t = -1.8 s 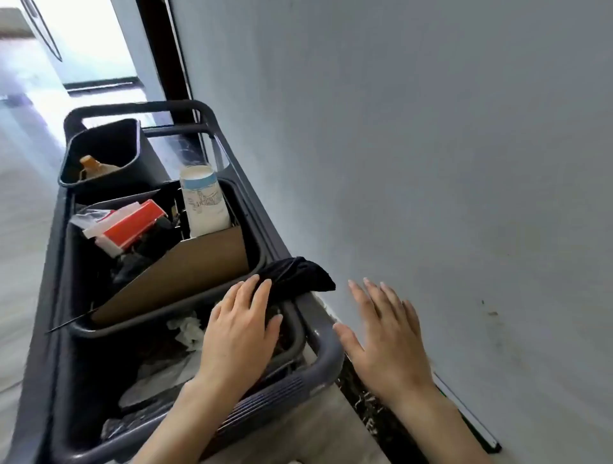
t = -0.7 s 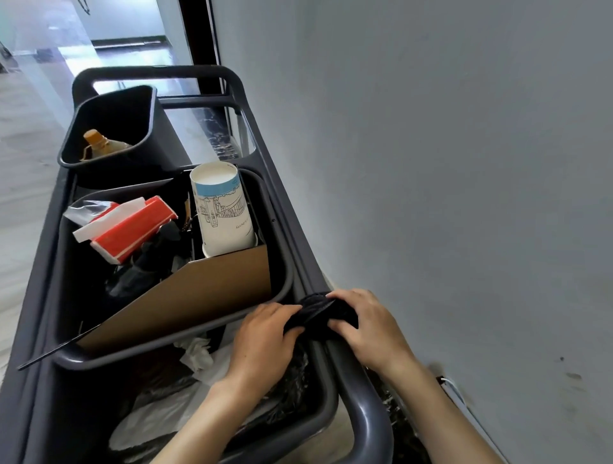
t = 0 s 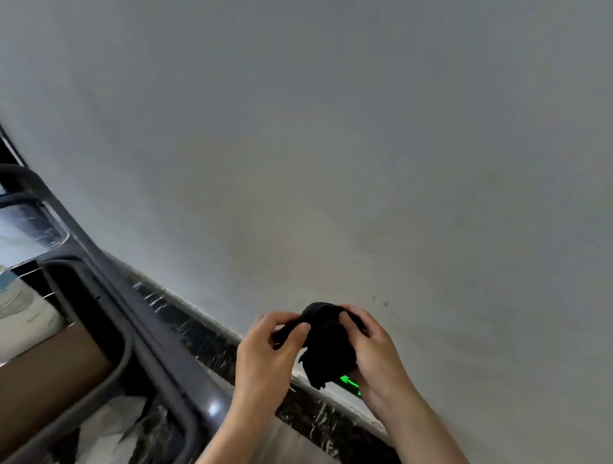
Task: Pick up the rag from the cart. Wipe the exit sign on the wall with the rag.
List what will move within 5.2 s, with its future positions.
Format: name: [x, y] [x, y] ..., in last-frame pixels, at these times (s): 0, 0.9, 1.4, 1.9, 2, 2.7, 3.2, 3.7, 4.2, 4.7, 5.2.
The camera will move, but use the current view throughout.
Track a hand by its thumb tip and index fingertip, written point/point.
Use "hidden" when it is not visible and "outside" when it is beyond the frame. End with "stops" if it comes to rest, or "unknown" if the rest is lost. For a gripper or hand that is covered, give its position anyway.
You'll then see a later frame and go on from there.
black rag: [325, 342] [477, 415] [414, 402] [399, 409] [392, 407] [346, 370] [361, 378] [391, 396] [406, 404] [395, 442] [439, 440]
left hand: [304, 328]/[306, 322] [458, 408]/[476, 403] [403, 373]/[407, 373] [405, 346]/[418, 337] [405, 346]/[419, 338] [405, 347]/[420, 338] [404, 343]/[419, 336] stops
right hand: [339, 315]/[330, 309] [477, 408]/[482, 387] [417, 401]/[426, 389] [397, 415]/[409, 396] [391, 413]/[405, 394] [341, 383]/[345, 363] [358, 394]/[366, 374] [387, 415]/[397, 392] [398, 421]/[411, 399] [387, 449]/[397, 432] [431, 433]/[452, 434]

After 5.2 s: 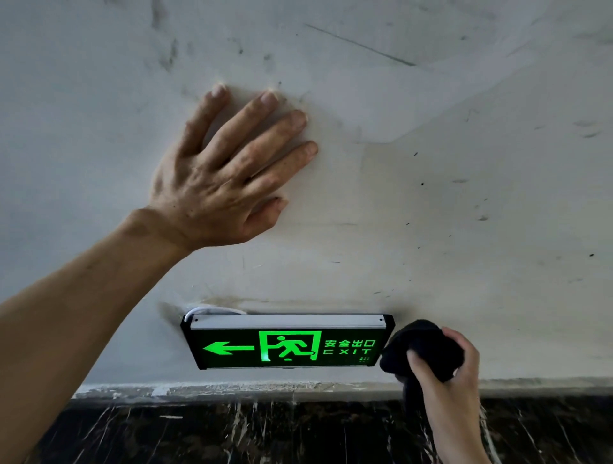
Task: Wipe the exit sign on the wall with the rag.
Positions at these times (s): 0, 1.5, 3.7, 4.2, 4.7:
black rag: [421, 356] [372, 381] hidden hidden [378, 372]
right hand: [406, 352]/[440, 329] [378, 381]/[386, 352] unknown

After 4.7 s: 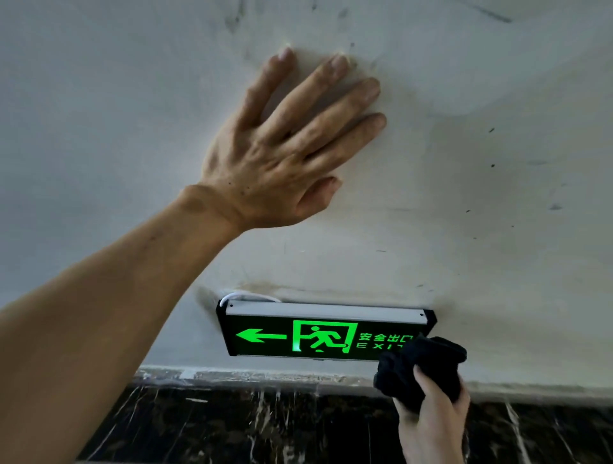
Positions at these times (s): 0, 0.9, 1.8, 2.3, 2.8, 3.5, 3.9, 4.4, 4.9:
black rag: [418, 368] [323, 346] [229, 336] [237, 352] [293, 359] [390, 363] [406, 353] [451, 355] [397, 393]
right hand: [410, 359]/[450, 354] [315, 341]/[333, 327] [219, 339]/[233, 327] [233, 353]/[247, 343] [290, 358]/[306, 352] [381, 362]/[397, 353] [401, 346]/[419, 339] [441, 351]/[475, 334] [391, 377]/[405, 340]

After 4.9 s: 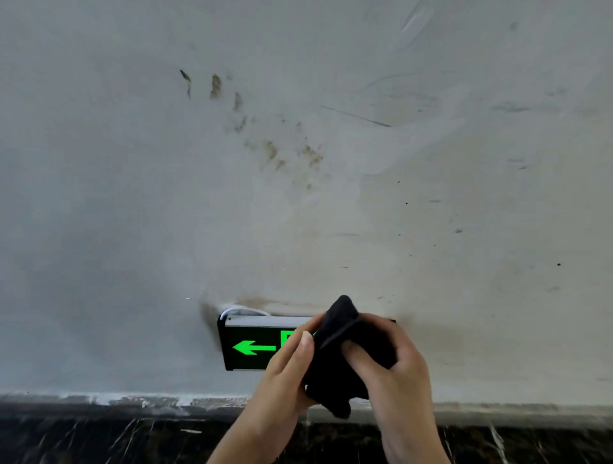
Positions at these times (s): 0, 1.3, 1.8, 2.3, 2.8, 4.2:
black rag: [345, 356] [200, 347] [209, 324] [217, 352] [224, 377] [316, 349]
left hand: [314, 332]/[333, 311] [192, 334]/[191, 327] [212, 330]/[206, 318] [211, 360]/[216, 341] [218, 383]/[222, 366] [315, 331]/[309, 317]
right hand: [342, 347]/[349, 318] [307, 251]/[310, 206] [306, 247]/[310, 207] [305, 247]/[309, 207] [304, 246]/[310, 205] [337, 327]/[322, 313]

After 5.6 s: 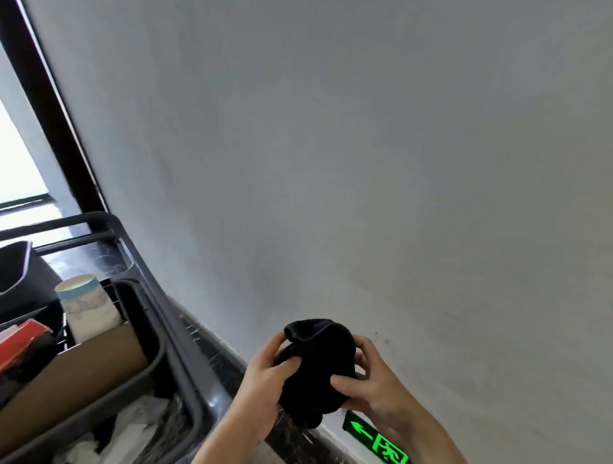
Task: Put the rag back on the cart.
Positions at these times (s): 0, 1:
black rag: [315, 369] [187, 370]
left hand: [298, 362]/[309, 338] [163, 382]/[161, 378]
right hand: [328, 386]/[333, 345] [218, 357]/[205, 344]

